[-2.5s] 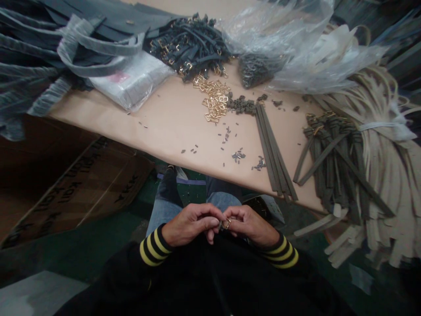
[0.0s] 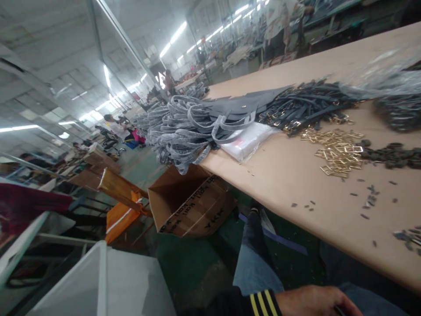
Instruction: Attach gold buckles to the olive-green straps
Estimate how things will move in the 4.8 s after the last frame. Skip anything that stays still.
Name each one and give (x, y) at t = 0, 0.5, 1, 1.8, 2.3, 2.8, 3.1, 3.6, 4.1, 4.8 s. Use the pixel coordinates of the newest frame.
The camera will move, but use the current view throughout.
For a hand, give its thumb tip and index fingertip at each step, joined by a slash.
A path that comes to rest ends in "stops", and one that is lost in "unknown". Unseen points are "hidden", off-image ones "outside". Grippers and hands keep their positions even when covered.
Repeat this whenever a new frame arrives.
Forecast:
olive-green strap with gold buckle: hidden hidden hidden (399, 257) (420, 254) outside outside outside outside outside

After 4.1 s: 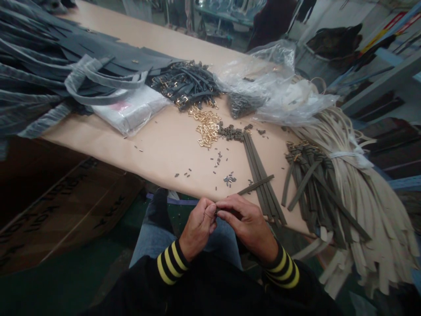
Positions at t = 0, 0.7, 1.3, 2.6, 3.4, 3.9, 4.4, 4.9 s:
olive-green strap with gold buckle: (243, 192) (246, 192) (243, 191) (222, 214) (219, 215) (217, 215) stops
left hand: (216, 204)/(215, 215) (220, 211)/(222, 205) (217, 212)/(219, 209) (216, 212)/(212, 211) (213, 213)/(210, 213) (212, 216)/(211, 215) (212, 218)/(214, 218) (211, 215)/(212, 215)
right hand: (220, 211)/(214, 209) (226, 211)/(226, 212) (226, 210)/(222, 210) (228, 218)/(230, 222) (228, 212)/(227, 212) (218, 216)/(220, 218) (218, 219)/(221, 222) (214, 221)/(218, 220)

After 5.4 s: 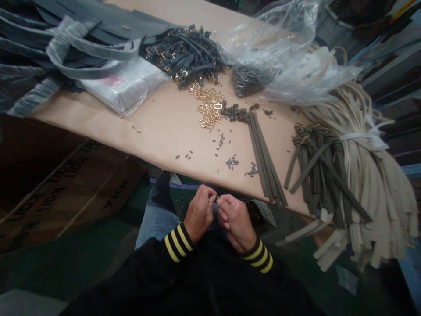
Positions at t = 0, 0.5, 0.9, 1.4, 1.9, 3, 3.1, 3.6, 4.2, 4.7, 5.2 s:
olive-green strap with gold buckle: (216, 199) (217, 202) (218, 205) (220, 201) (374, 154) hidden hidden hidden hidden hidden hidden
olive-green strap: hidden hidden hidden hidden hidden (256, 124) (227, 160) (207, 208) (210, 209) (206, 201) (206, 205)
left hand: (212, 197)/(215, 200) (214, 196)/(215, 201) (216, 199)/(216, 204) (220, 198)/(221, 199) (208, 145)/(208, 138) (206, 143)/(206, 137) (206, 150)/(208, 150) (206, 191)/(202, 204) (207, 209)/(210, 213) (194, 202)/(202, 194) (203, 196)/(204, 198)
right hand: (217, 199)/(220, 205) (220, 205)/(222, 207) (215, 210)/(223, 214) (218, 201)/(221, 208) (336, 132)/(330, 133) (259, 143)/(258, 142) (245, 170)/(245, 169) (209, 212)/(209, 212) (211, 213)/(209, 214) (215, 212)/(215, 210) (209, 212)/(211, 211)

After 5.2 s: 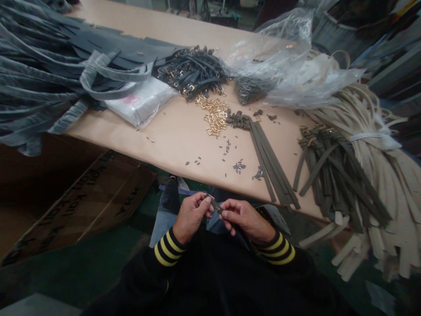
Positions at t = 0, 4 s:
olive-green strap: (216, 206) (229, 203)
left hand: (213, 198)/(214, 200) (227, 192)/(222, 203)
right hand: (220, 213)/(221, 213) (224, 200)/(220, 205)

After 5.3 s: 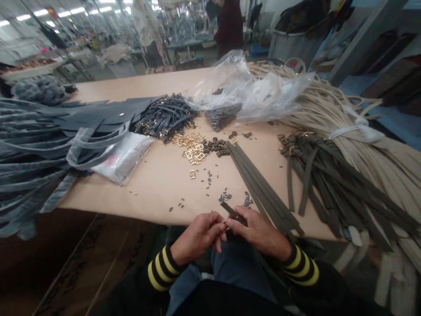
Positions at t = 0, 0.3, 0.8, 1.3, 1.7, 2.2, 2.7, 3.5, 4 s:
olive-green strap: (232, 212) (228, 239) (225, 247) (226, 250) (226, 253) (227, 259) (225, 258) (229, 257) (226, 278)
gold buckle: (224, 226) (226, 264) (221, 269) (216, 267) (220, 275) (223, 279) (220, 265) (221, 273) (221, 276)
left hand: (228, 223)/(226, 232) (227, 252)/(224, 257) (220, 268)/(220, 270) (217, 268)/(214, 274) (220, 267)/(217, 280) (224, 271)/(220, 286) (221, 267)/(226, 283) (218, 269)/(217, 274) (217, 269)/(217, 277)
right hand: (226, 221)/(230, 227) (222, 250)/(233, 264) (220, 261)/(231, 274) (219, 266)/(222, 269) (220, 265)/(227, 275) (220, 274)/(222, 279) (217, 273)/(225, 280) (231, 259)/(232, 267) (231, 279)/(237, 286)

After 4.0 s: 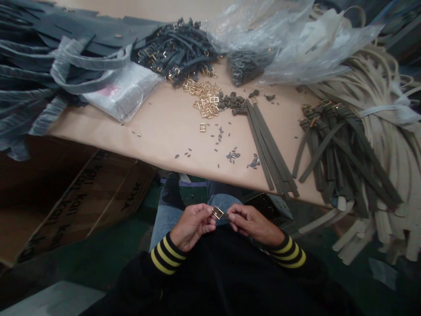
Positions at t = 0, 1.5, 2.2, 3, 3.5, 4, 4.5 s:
olive-green strap: (222, 215) (214, 212) (217, 214) (218, 231) (216, 226) (216, 227) (217, 223)
gold buckle: (218, 213) (220, 217) (219, 212) (221, 227) (217, 224) (218, 224) (215, 223)
left hand: (215, 208)/(214, 213) (218, 209)/(214, 212) (214, 211)/(217, 213) (213, 227)/(221, 230) (216, 226)/(215, 226) (216, 227)/(213, 228) (215, 220)/(210, 221)
right hand: (228, 215)/(230, 222) (222, 217)/(219, 219) (218, 213)/(217, 220) (220, 225)/(222, 234) (216, 225)/(219, 232) (218, 225)/(219, 232) (216, 225)/(215, 231)

